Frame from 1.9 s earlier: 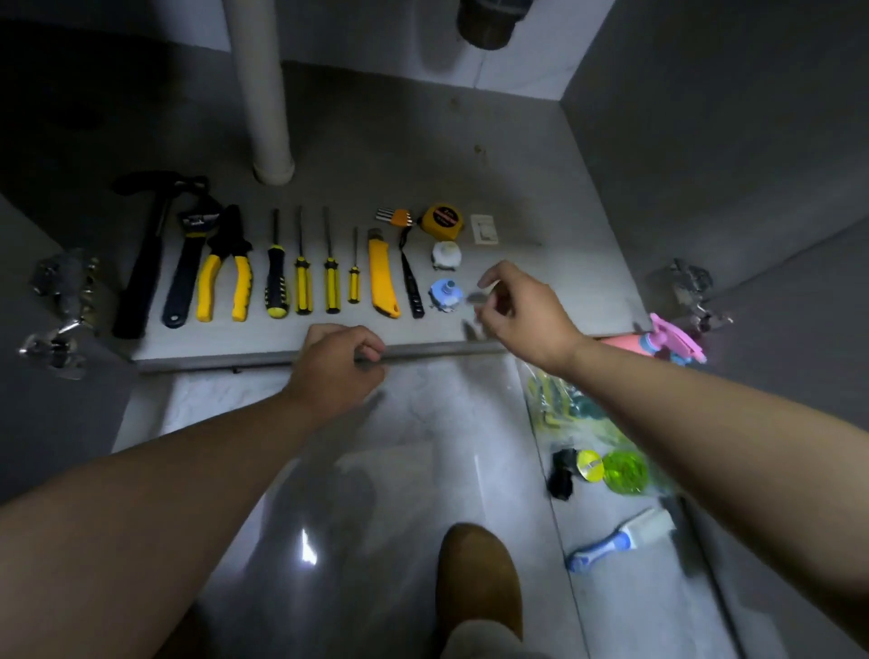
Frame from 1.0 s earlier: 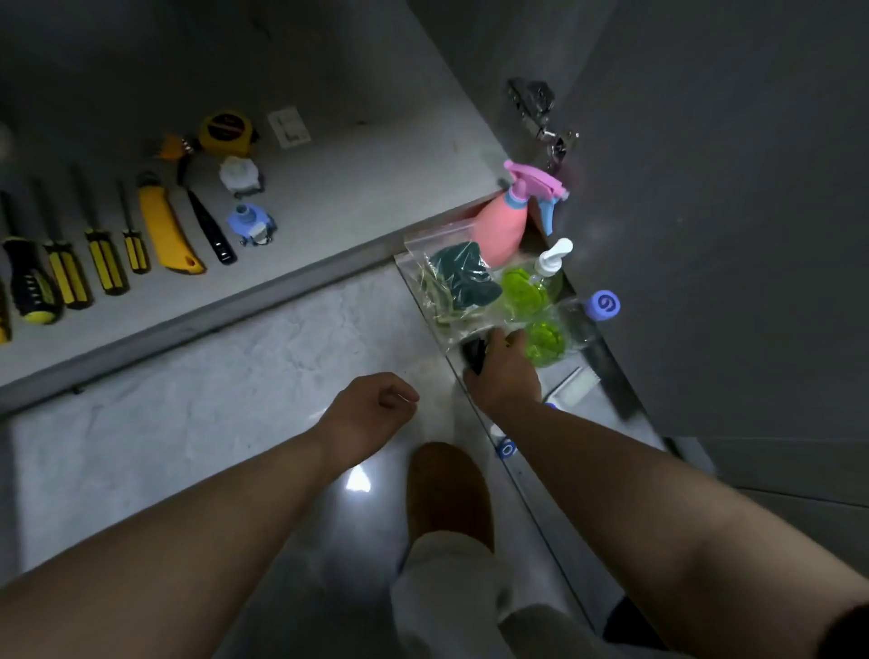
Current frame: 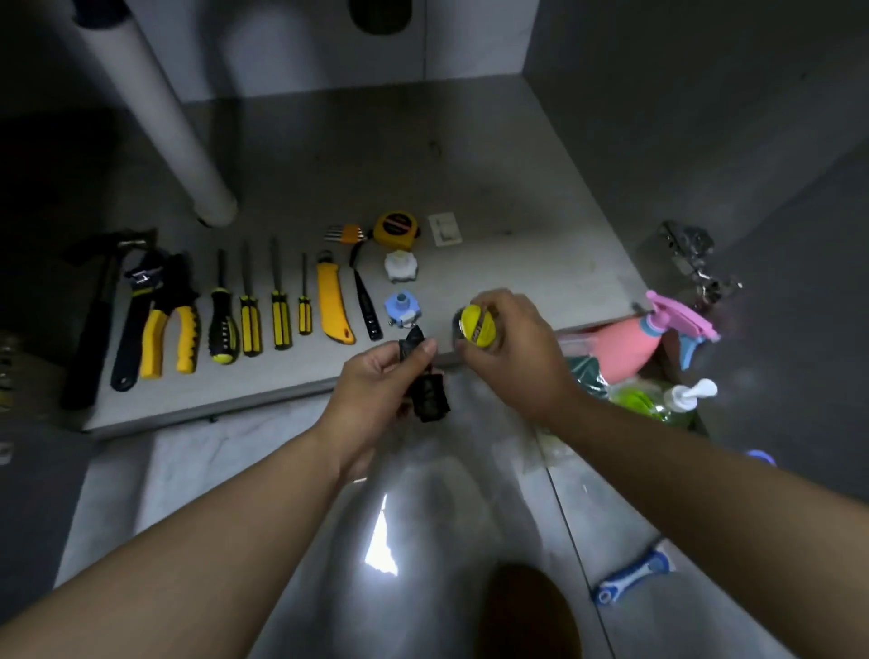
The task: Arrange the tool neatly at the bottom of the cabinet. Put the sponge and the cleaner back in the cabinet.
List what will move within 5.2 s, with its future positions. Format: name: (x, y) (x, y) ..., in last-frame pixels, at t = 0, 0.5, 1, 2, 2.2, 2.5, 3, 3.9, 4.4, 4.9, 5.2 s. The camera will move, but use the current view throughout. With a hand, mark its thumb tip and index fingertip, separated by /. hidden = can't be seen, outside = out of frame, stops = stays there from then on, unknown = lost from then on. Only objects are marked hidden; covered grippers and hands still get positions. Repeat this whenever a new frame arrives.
black tape roll with yellow label: (475, 326) (427, 248) stops
small black bundle: (424, 380) (389, 331) (433, 305) (449, 311) stops
bagged yellow-green sponges: (584, 374) (584, 374) (584, 374) (560, 390) (538, 405) (491, 465) (471, 275) hidden hidden (606, 199) (575, 189)
left hand: (436, 343)/(439, 358) (388, 324)/(392, 314) (389, 334)/(393, 323) (482, 450)/(487, 436) (480, 451)/(486, 441) (467, 445)/(444, 431) (502, 192)/(516, 225) unknown
right hand: (460, 340)/(472, 307) (435, 262)/(444, 244) (440, 326)/(448, 320) (562, 389)/(588, 389) (531, 403)/(552, 410) (486, 467)/(501, 447) (613, 256)/(496, 220) unknown

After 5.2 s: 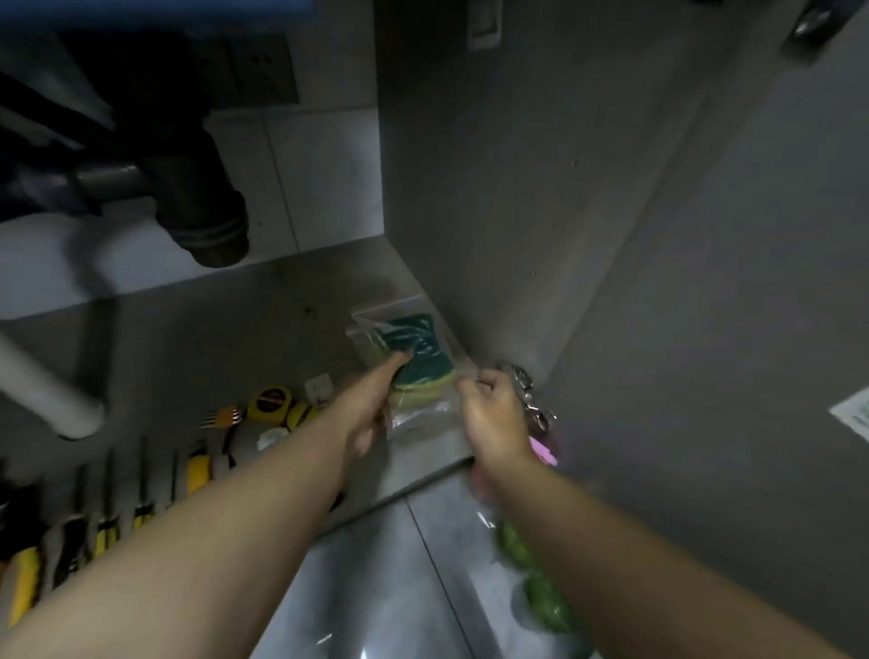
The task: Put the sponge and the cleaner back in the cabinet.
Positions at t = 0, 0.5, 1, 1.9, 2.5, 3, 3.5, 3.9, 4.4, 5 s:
bagged yellow-green sponges: (414, 356) (435, 338) (444, 329) (435, 336) stops
blue and white scrub brush: outside outside outside outside outside outside (307, 512) (320, 439) (298, 455) (298, 455)
left hand: (416, 353)/(426, 369) (418, 321)/(416, 334) (426, 342)/(441, 320) (428, 595)/(448, 584) (375, 634)/(398, 626) (360, 621)/(358, 573) (307, 467)/(295, 427) (247, 468)/(255, 441) (289, 483)/(308, 453) (417, 558)/(442, 543)
right hand: (450, 375)/(466, 373) (449, 376)/(448, 378) (459, 363)/(450, 358) outside outside outside (364, 531)/(365, 526) (348, 453)/(368, 452) (387, 462)/(392, 461) (555, 575)/(558, 545)

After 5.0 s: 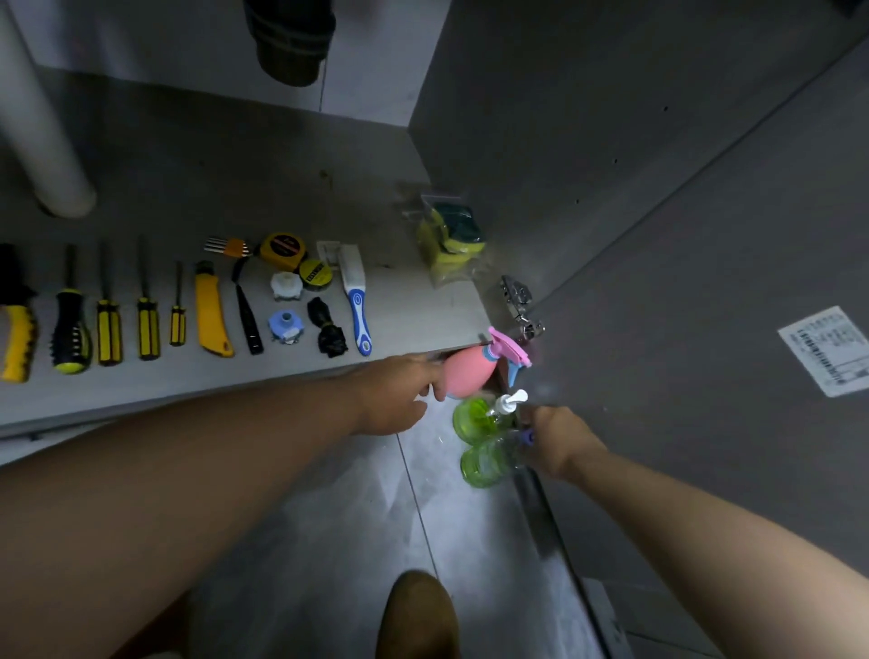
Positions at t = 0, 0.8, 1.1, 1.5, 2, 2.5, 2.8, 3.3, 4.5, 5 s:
clear bottle with blue cap: (497, 457) (398, 338) (351, 310) (299, 257) (298, 242) (319, 250) (376, 268) (446, 275) (463, 254) (463, 254)
green soap pump bottle: (482, 416) (482, 416) (472, 426) (416, 299) (394, 228) (386, 228) stops
pink spray bottle: (477, 367) (477, 367) (477, 367) (477, 367) (477, 367) (477, 367) (477, 367) (477, 367) (464, 372) (412, 325)
left hand: (421, 400)/(442, 395) (434, 356)/(400, 318) (382, 298)/(351, 285) (327, 227)/(295, 238) (323, 225)/(299, 225) (349, 250)/(312, 236) (413, 294)/(379, 259) (431, 269)/(416, 268) (386, 306)/(389, 302) (423, 373)/(402, 312)
right hand: (514, 440)/(518, 423) (526, 427)/(512, 396) (500, 402)/(492, 394) (464, 238)/(474, 247) (425, 191)/(415, 177) (416, 191)/(407, 177) (399, 220)/(407, 212) (493, 224)/(504, 233) (481, 346)/(498, 354) (453, 267)/(448, 274)

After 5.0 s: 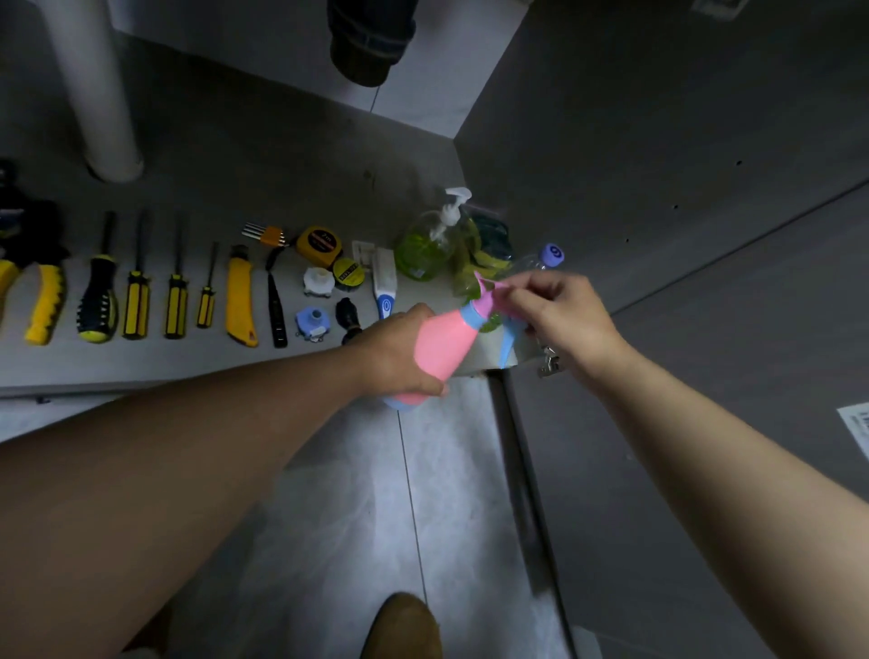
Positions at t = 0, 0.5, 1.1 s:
pink spray bottle: (445, 342) (449, 307) (455, 291)
left hand: (450, 393)/(434, 327) (447, 352)/(433, 282) (393, 320)/(403, 305)
right hand: (499, 291)/(492, 297) (422, 327)/(438, 310) (433, 297)/(468, 297)

